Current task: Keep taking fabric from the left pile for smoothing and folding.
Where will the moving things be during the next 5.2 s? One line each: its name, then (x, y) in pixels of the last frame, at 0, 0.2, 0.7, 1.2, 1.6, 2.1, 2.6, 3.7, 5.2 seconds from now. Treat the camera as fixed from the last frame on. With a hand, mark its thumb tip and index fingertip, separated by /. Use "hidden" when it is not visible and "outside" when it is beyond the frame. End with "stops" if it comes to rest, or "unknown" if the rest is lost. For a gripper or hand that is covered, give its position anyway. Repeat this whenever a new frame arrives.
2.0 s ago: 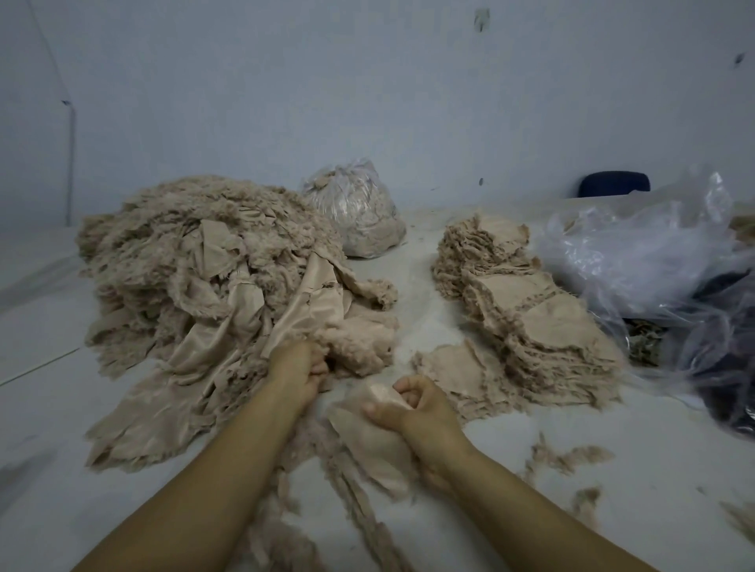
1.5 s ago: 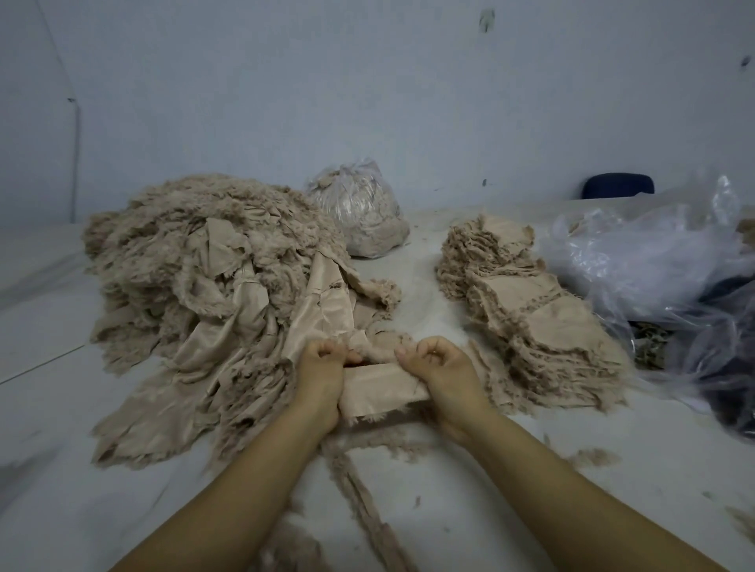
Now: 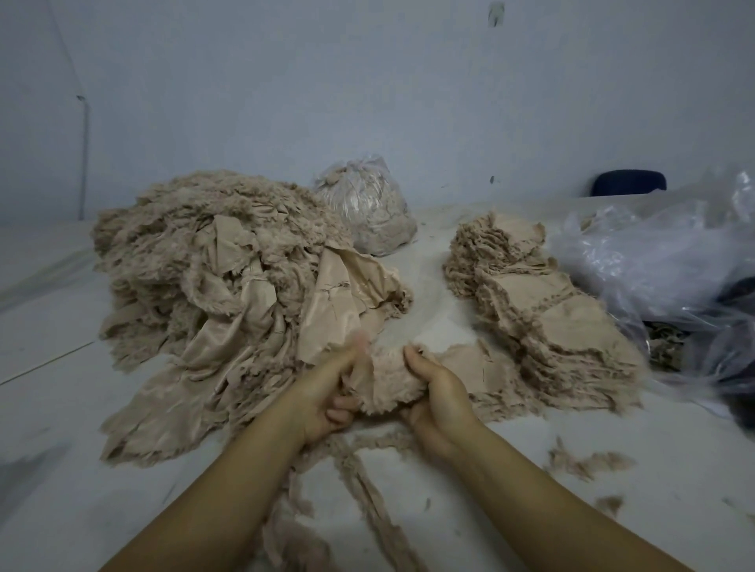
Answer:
beige fabric piece: (387, 380) (387, 365) (411, 371) (396, 418) (403, 418) (441, 414) (490, 365) hidden hidden
beige fabric piece: hidden hidden hidden hidden hidden (358, 368) (381, 374) (380, 390) (460, 369)
left hand: (366, 342)/(364, 371) (354, 349)/(356, 363) (344, 345)/(356, 348) (391, 347)/(399, 354) (370, 337)/(377, 343) (337, 332)/(340, 332) (374, 348)/(402, 348) (340, 332)/(348, 355) (345, 317)/(353, 325)
right hand: (398, 349)/(383, 348) (415, 349)/(399, 346) (424, 360)/(417, 350) (385, 386)/(369, 381) (406, 377)/(386, 383) (415, 385)/(414, 391) (408, 332)/(396, 360) (396, 354)/(419, 370) (401, 362)/(387, 409)

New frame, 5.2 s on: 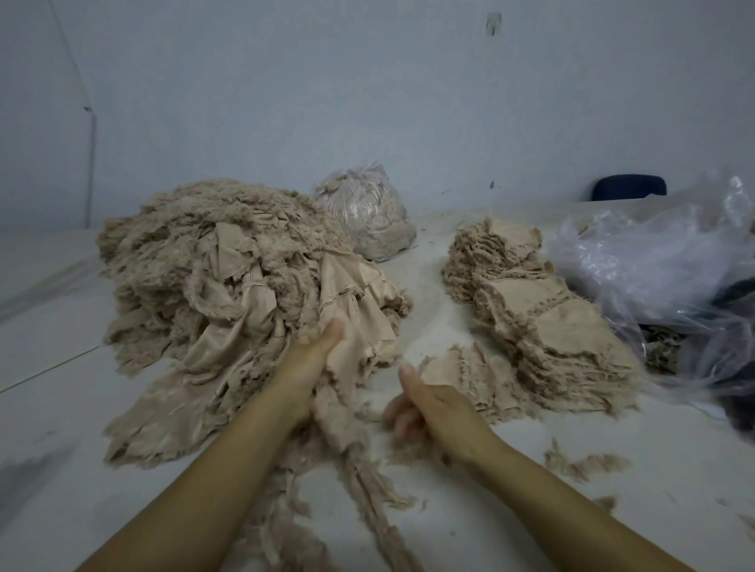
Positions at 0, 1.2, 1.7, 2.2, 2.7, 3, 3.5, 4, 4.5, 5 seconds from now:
beige fabric piece: (340, 407) (379, 442) (414, 402) (398, 389) (395, 389) (399, 393) (390, 381) (385, 376) (396, 385) (417, 371)
left hand: (342, 321)/(351, 329) (335, 324)/(341, 343) (412, 371)/(420, 392) (381, 369)/(388, 383) (393, 351)/(399, 371) (407, 340)/(415, 364) (374, 340)/(389, 352) (366, 337)/(377, 344) (370, 338)/(387, 343) (360, 330)/(368, 357)
right hand: (396, 365)/(383, 411) (375, 405)/(361, 414) (412, 357)/(396, 360) (420, 359)/(421, 371) (430, 353)/(420, 378) (404, 376)/(406, 373) (432, 381)/(426, 382) (437, 373)/(432, 375) (428, 343)/(402, 367) (464, 331)/(454, 348)

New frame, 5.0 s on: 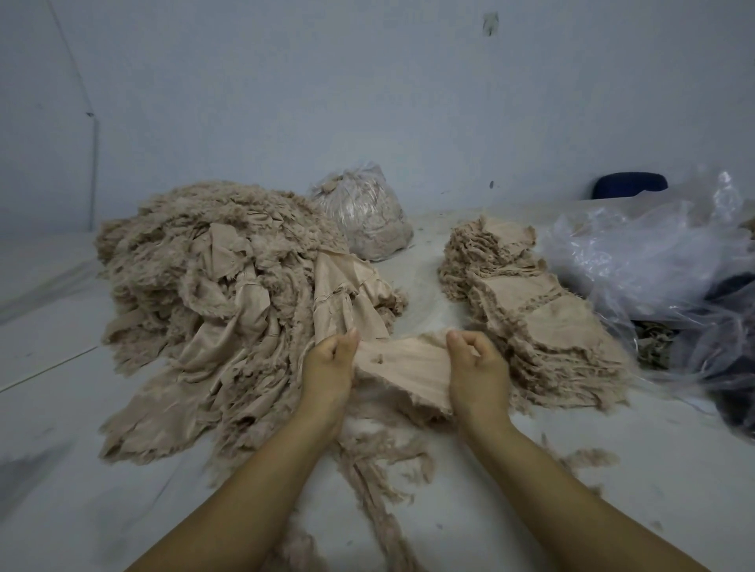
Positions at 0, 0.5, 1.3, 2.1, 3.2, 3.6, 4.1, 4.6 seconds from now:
beige fabric piece: (407, 368) (432, 285) (441, 316) (434, 374) hidden hidden hidden hidden
small stack of beige fabric pieces: (434, 413) (434, 413) (434, 413) (445, 394) (449, 321) (505, 286) (514, 272) (515, 284)
left hand: (350, 328)/(358, 355) (414, 283)/(416, 283) (447, 279)/(428, 284) (430, 385)/(402, 377) (443, 318)/(450, 316) (486, 285)/(477, 276) (505, 283)/(502, 280) (459, 293)/(461, 291)
right hand: (453, 328)/(443, 345) (451, 239)/(443, 254) (449, 285)/(451, 305) (431, 359)/(462, 332) (459, 311)/(446, 329) (524, 272)/(538, 263) (524, 259)/(522, 241) (494, 287)/(492, 286)

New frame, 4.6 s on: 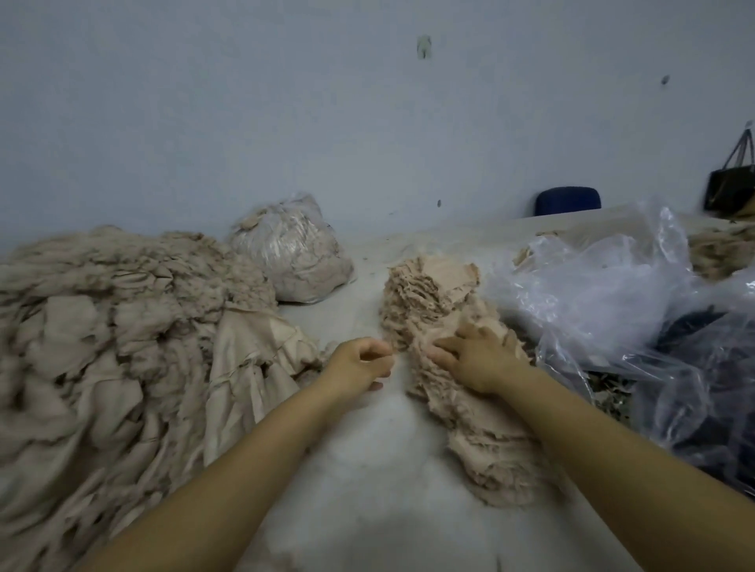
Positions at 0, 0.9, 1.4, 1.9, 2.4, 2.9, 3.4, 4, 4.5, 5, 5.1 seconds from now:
beige fabric piece: hidden (246, 441) (222, 484) (293, 507) (324, 492) (326, 500) (310, 493) (311, 511) (327, 501) (333, 496) (349, 491)
left hand: (390, 358)/(393, 355) (208, 490)/(214, 451) (128, 543)/outside (300, 489)/(294, 442) (299, 498)/(297, 449) (336, 456)/(333, 480) (312, 438)/(314, 471) (274, 430)/(278, 434) (312, 560)/(294, 441) (285, 534)/(291, 549) (282, 538)/(288, 548)
right hand: (432, 345)/(432, 338) (313, 488)/(292, 463) (273, 485)/(285, 491) (283, 522)/(293, 553) (360, 436)/(370, 452) (339, 449)/(342, 463) (309, 479)/(340, 501) (312, 531)/(348, 549) (374, 477)/(368, 486) (358, 481)/(365, 491) (368, 472)/(376, 481)

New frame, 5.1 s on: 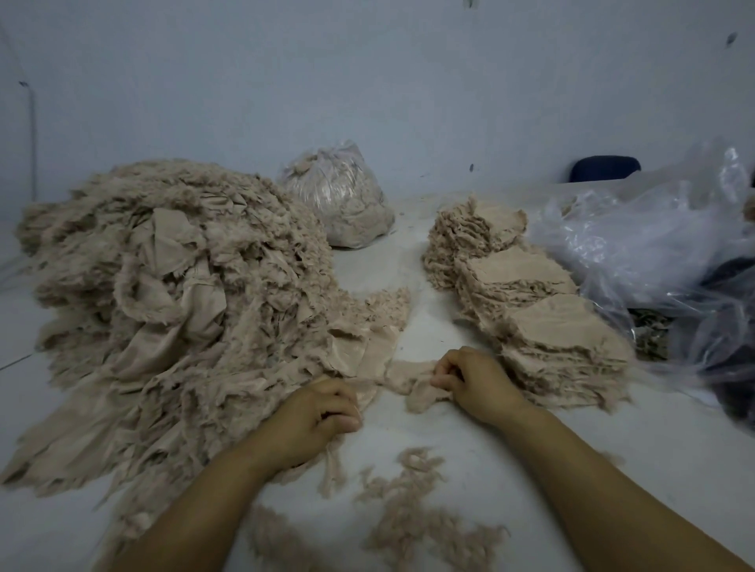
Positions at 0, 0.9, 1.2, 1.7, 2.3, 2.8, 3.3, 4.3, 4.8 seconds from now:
beige fabric piece: (415, 383) (410, 371) (407, 361) (414, 371) (448, 374) stops
beige fabric piece: hidden hidden hidden hidden (341, 444) (354, 420) (375, 396) (397, 356) (388, 353)
left hand: (359, 415)/(364, 423) (340, 378)/(312, 354) (387, 380)/(355, 348) (377, 391)/(351, 356) (356, 376)/(362, 359) (366, 357)/(369, 350) (371, 341)/(379, 361) (366, 364)/(362, 387) (370, 364)/(378, 358)
right hand: (426, 376)/(435, 382) (422, 367)/(415, 369) (403, 381)/(401, 356) (412, 374)/(417, 365) (372, 375)/(403, 405) (354, 378)/(363, 371) (375, 368)/(367, 369) (411, 337)/(401, 345) (400, 344)/(399, 348)

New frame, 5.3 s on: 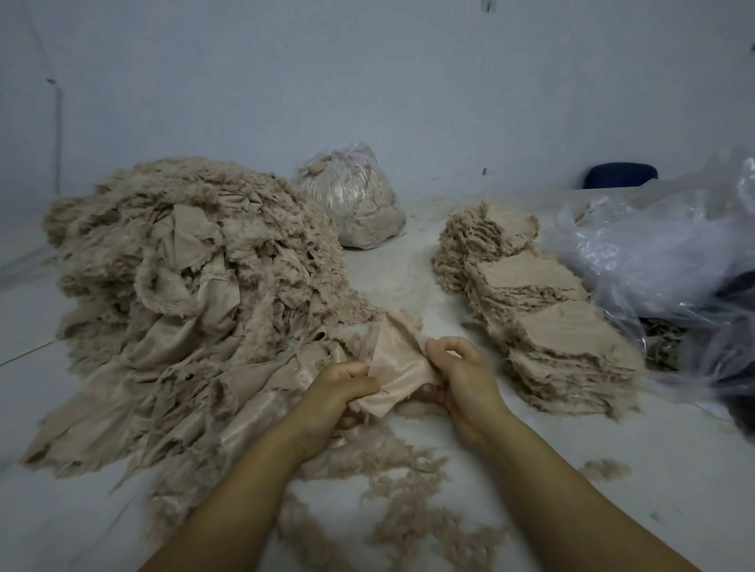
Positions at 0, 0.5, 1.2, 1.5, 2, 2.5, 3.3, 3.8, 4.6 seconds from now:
beige fabric piece: (395, 366) (393, 393) (416, 356) (428, 360) (439, 366) (451, 372) stops
beige fabric piece: hidden hidden (348, 370) (371, 360) (355, 346) (347, 360) (353, 384) (350, 386) (348, 389)
left hand: (381, 380)/(391, 383) (380, 401)/(383, 405) (331, 338)/(325, 366) (357, 376)/(359, 359) (339, 338)/(349, 352) (330, 332)/(349, 335) (327, 328)/(338, 337) (346, 329)/(360, 330) (303, 324)/(314, 342)
right hand: (424, 335)/(421, 350) (382, 362)/(400, 382) (457, 300)/(457, 330) (395, 298)/(413, 319) (363, 312)/(358, 326) (336, 358)/(360, 326) (358, 351)/(371, 366) (354, 324)/(361, 349) (352, 365)/(357, 362)

